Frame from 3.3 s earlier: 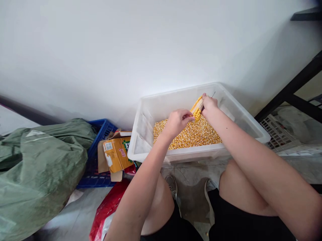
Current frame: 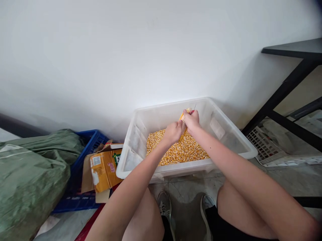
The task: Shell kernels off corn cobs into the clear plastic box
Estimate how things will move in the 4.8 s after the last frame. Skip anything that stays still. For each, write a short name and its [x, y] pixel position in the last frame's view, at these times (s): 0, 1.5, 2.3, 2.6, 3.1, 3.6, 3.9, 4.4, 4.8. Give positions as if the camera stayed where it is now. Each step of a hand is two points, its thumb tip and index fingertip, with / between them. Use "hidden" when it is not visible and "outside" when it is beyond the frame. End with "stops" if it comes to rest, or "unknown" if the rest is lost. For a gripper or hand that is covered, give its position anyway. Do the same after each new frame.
partly shelled yellow corn cob: [183, 123] [184, 118] [182, 119] [182, 120] [185, 121] [176, 122] [175, 126] stops
small red-handled screwdriver: [193, 111] [194, 109] [192, 110] [191, 110] [198, 105] [191, 104] [192, 109] [192, 116] [192, 123]
left hand: [182, 120]/[182, 131] [181, 121]/[183, 132] [185, 120]/[182, 132] [184, 121]/[184, 133] [180, 118]/[185, 125] [176, 114]/[181, 121] [176, 117]/[179, 123] [183, 119]/[181, 125] [187, 124]/[180, 131]
right hand: [184, 110]/[189, 113] [185, 109]/[190, 111] [185, 110]/[190, 112] [183, 110]/[188, 112] [187, 106]/[191, 108] [189, 102]/[188, 110] [188, 111]/[185, 112] [190, 118]/[192, 124] [192, 124]/[196, 128]

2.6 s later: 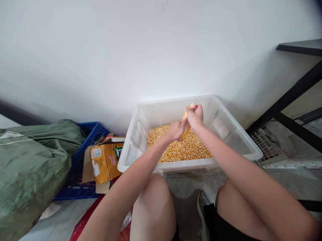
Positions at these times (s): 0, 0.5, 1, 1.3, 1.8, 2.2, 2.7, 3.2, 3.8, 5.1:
partly shelled yellow corn cob: [186, 117] [189, 118] [180, 119] [178, 123] [178, 124] [181, 124] [180, 127] [180, 128] [179, 128] [181, 130]
small red-handled screwdriver: [196, 107] [204, 102] [197, 101] [197, 106] [198, 114] [197, 120] [200, 120] [208, 113] [197, 114] [196, 113]
left hand: [188, 117]/[187, 131] [184, 115]/[189, 122] [181, 110]/[185, 118] [181, 113]/[183, 119] [188, 116]/[185, 122] [192, 121]/[184, 128] [191, 123]/[184, 130] [190, 120]/[184, 130] [191, 121]/[185, 130] [191, 122]/[191, 128]
right hand: [188, 107]/[193, 109] [193, 102]/[196, 105] [194, 99]/[193, 106] [194, 108]/[190, 109] [195, 115]/[196, 121] [198, 121]/[201, 125] [195, 123]/[202, 129] [207, 114]/[203, 117] [196, 112]/[194, 117] [191, 114]/[192, 118]

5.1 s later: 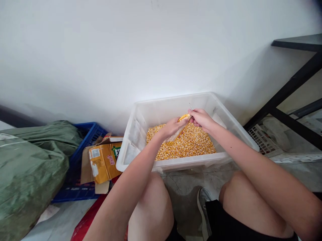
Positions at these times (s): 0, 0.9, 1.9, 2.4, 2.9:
partly shelled yellow corn cob: [179, 127] [183, 125] [179, 118] [173, 112] [170, 111]
small red-handled screwdriver: [194, 110] [199, 106] [185, 139] stops
left hand: [189, 119]/[189, 125] [188, 126]/[190, 121] [180, 106]/[184, 115] [172, 100]/[180, 106] [173, 100]/[178, 105]
right hand: [189, 111]/[190, 115] [193, 106]/[193, 111] [191, 107]/[187, 113] [178, 103]/[174, 113] [173, 102]/[171, 118]

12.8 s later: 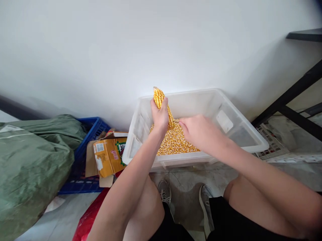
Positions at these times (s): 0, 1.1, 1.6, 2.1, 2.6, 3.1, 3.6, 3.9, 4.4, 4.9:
partly shelled yellow corn cob: hidden [164, 110] [173, 109] [167, 108] [170, 108] [172, 112] [175, 112] [178, 112] [172, 111] [176, 110]
small red-handled screwdriver: [180, 123] [190, 113] [189, 119] [185, 116] [185, 121] [197, 116] [194, 111] [194, 113] [185, 115] [186, 114]
right hand: [185, 124]/[186, 132] [190, 112]/[189, 119] [189, 118]/[196, 130] [185, 116]/[186, 127] [190, 126]/[184, 127] [195, 114]/[198, 123] [196, 110]/[194, 117] [194, 112]/[196, 122] [188, 115]/[189, 124] [189, 118]/[189, 124]

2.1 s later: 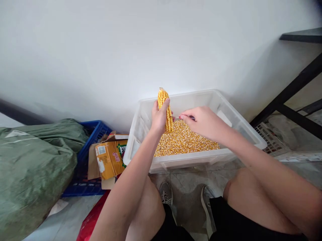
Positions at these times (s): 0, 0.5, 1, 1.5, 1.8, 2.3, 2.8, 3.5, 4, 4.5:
partly shelled yellow corn cob: [166, 110] [168, 110] [171, 113] [173, 114] [176, 114] [171, 113] [174, 112] [175, 115] stops
small red-handled screwdriver: [183, 118] [182, 123] [194, 117] [191, 112] [191, 115] [183, 116] [183, 116] [195, 106] [195, 109] [190, 111]
left hand: [170, 99]/[167, 101] [173, 99]/[168, 100] [173, 99]/[173, 103] [175, 99]/[176, 104] [179, 101]/[179, 105] [175, 102]/[172, 106] [178, 101]/[175, 107] [177, 100]/[178, 105] [183, 104]/[180, 109] [185, 107]/[178, 110]
right hand: [183, 118]/[184, 128] [187, 127]/[182, 128] [192, 116]/[195, 124] [193, 112]/[192, 118] [191, 114]/[194, 123] [185, 116]/[187, 125] [186, 119]/[187, 125] [194, 105]/[191, 110] [195, 108]/[196, 116] [191, 111]/[191, 119]

